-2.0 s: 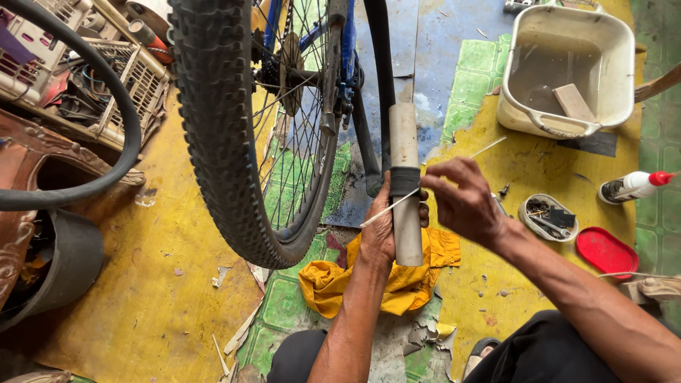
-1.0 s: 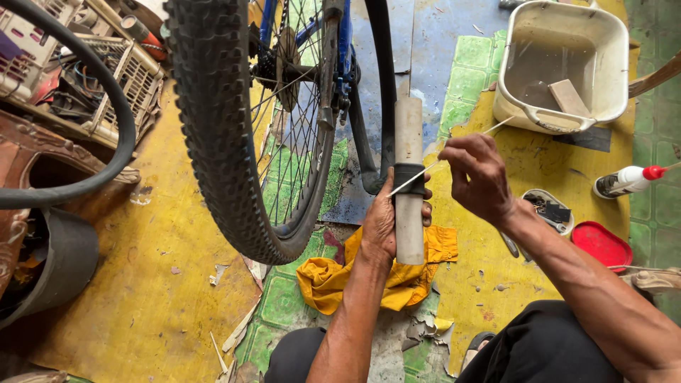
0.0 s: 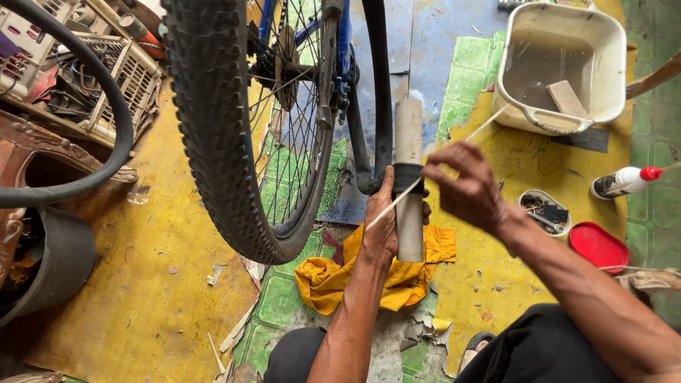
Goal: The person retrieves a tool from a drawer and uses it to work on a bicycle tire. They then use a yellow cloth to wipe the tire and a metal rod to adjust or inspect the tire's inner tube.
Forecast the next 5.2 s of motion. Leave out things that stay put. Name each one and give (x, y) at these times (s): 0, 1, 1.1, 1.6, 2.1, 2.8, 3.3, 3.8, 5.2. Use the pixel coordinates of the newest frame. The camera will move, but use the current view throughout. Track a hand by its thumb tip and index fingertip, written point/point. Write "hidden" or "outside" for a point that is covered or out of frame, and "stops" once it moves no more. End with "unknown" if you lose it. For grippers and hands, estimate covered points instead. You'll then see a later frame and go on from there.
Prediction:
thin hacksaw blade: (436, 167) (441, 164) (438, 165) (433, 170) (437, 169) (447, 157) (439, 169) (436, 174) (450, 158)

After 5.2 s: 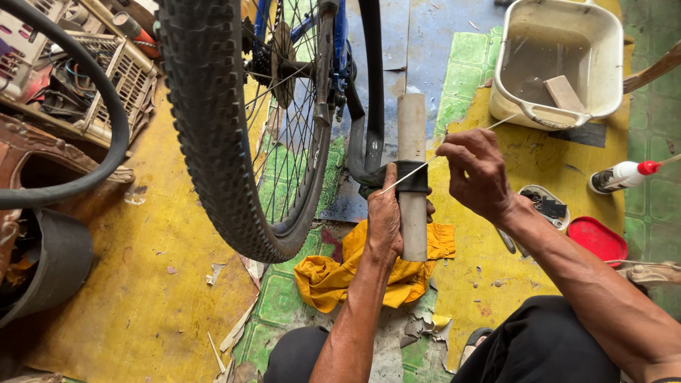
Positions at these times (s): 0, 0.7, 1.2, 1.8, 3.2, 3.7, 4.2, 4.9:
thin hacksaw blade: (448, 153) (438, 161) (434, 166) (445, 157) stops

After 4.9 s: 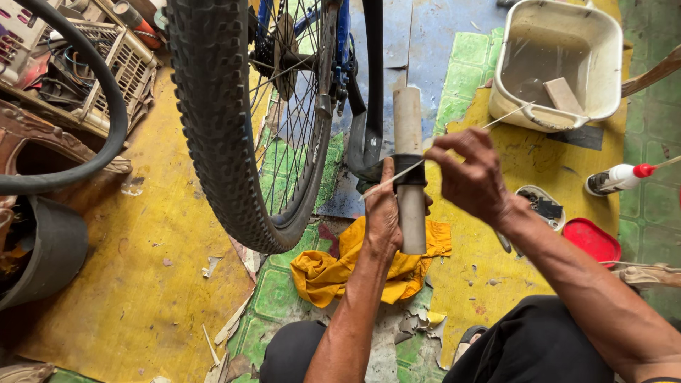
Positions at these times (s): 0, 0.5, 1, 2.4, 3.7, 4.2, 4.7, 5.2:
thin hacksaw blade: (445, 150) (432, 162) (433, 163) (442, 154) (437, 159) (435, 161) (432, 162) (429, 166)

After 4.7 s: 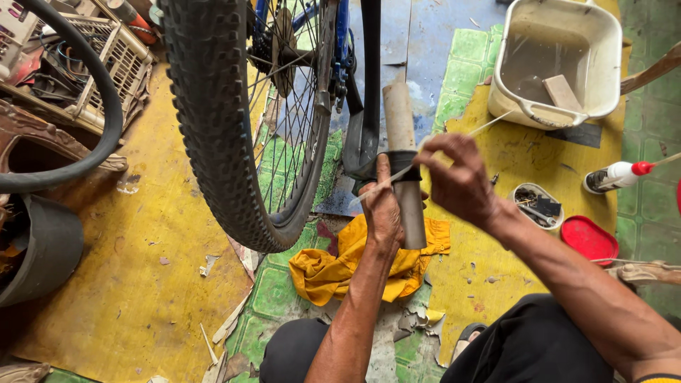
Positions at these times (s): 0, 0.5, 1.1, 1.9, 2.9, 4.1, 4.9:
thin hacksaw blade: (431, 157) (428, 162) (438, 155) (442, 151) (437, 159) (433, 164) (443, 150)
black bicycle inner tube: (371, 85) (372, 82) (379, 83) (383, 81) (383, 86) stops
left hand: (383, 159)/(412, 173) (376, 157)/(406, 171) (381, 158)/(414, 161) (386, 160)/(417, 163) (393, 163)/(420, 165) (398, 170)/(420, 168) (396, 169)/(421, 172)

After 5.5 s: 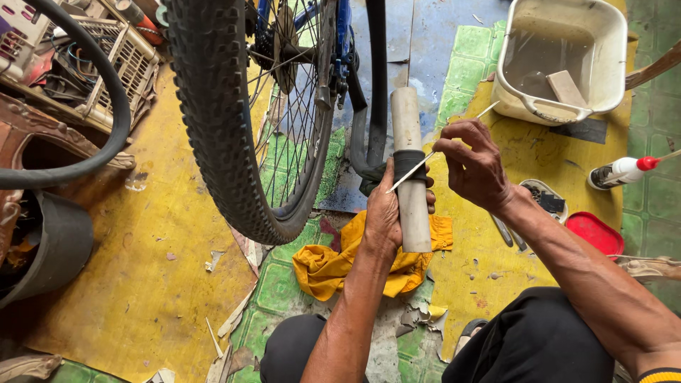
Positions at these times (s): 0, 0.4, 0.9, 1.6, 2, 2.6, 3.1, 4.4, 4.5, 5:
short grey plastic pipe: (411, 170) (408, 168) (408, 165) (409, 166) (412, 170) (447, 182) (563, 114) outside outside outside
thin hacksaw blade: (443, 147) (433, 154) (434, 149) (433, 153) (467, 107) (449, 121) (611, 80) outside outside outside
black bicycle inner tube: (379, 85) (374, 85) (373, 83) (376, 81) (386, 71) (403, 75) (428, 65) (390, 102) (394, 100) (410, 92)
left hand: (385, 159)/(418, 168) (385, 156)/(413, 166) (387, 155)/(412, 163) (384, 156)/(410, 164) (381, 156)/(416, 172) (406, 164)/(414, 177) (401, 137)/(407, 136) (395, 170)/(400, 172) (396, 170)/(401, 172) (401, 167)/(407, 171)
right hand: (441, 152)/(429, 153) (439, 155)/(428, 157) (438, 151)/(424, 154) (437, 155)/(424, 155) (472, 113)/(473, 106) (422, 138)/(421, 129) (559, 98)/(564, 94) outside outside (600, 367)/(623, 373)

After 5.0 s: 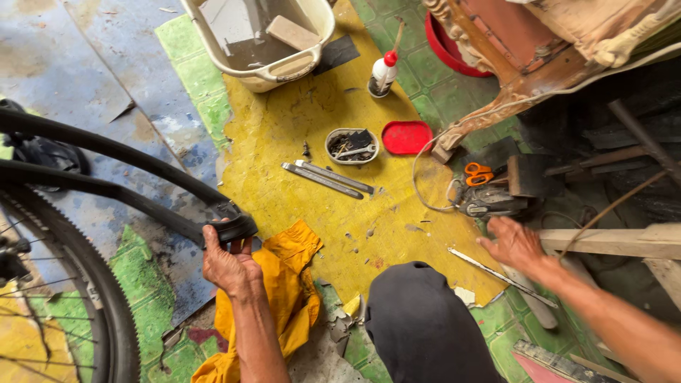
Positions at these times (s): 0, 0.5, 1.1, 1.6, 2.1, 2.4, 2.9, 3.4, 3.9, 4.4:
black bicycle inner tube: (133, 157) (119, 174) (133, 172) (113, 165) (110, 172) (110, 183) (102, 197) (127, 150) (115, 183) (103, 156)
yellow cloth: (271, 303) (271, 303) (271, 303) (271, 303) (271, 303) (263, 314) outside stops
metal press clamp with T-handle: (585, 167) (585, 167) (585, 167) (585, 167) (585, 167) (585, 167) (585, 167) (579, 172) (584, 173) (575, 182)
left hand: (203, 229)/(215, 225) (203, 227)/(214, 224) (204, 222)/(214, 219) (199, 226)/(208, 223) (190, 233)/(196, 230) (179, 235)/(190, 232) (180, 239)/(188, 237) (202, 222)/(212, 219) (199, 224)/(209, 220) (191, 231)/(199, 228)
right hand: (475, 234)/(489, 223) (488, 186)/(496, 181) (611, 139)/(632, 120) unknown

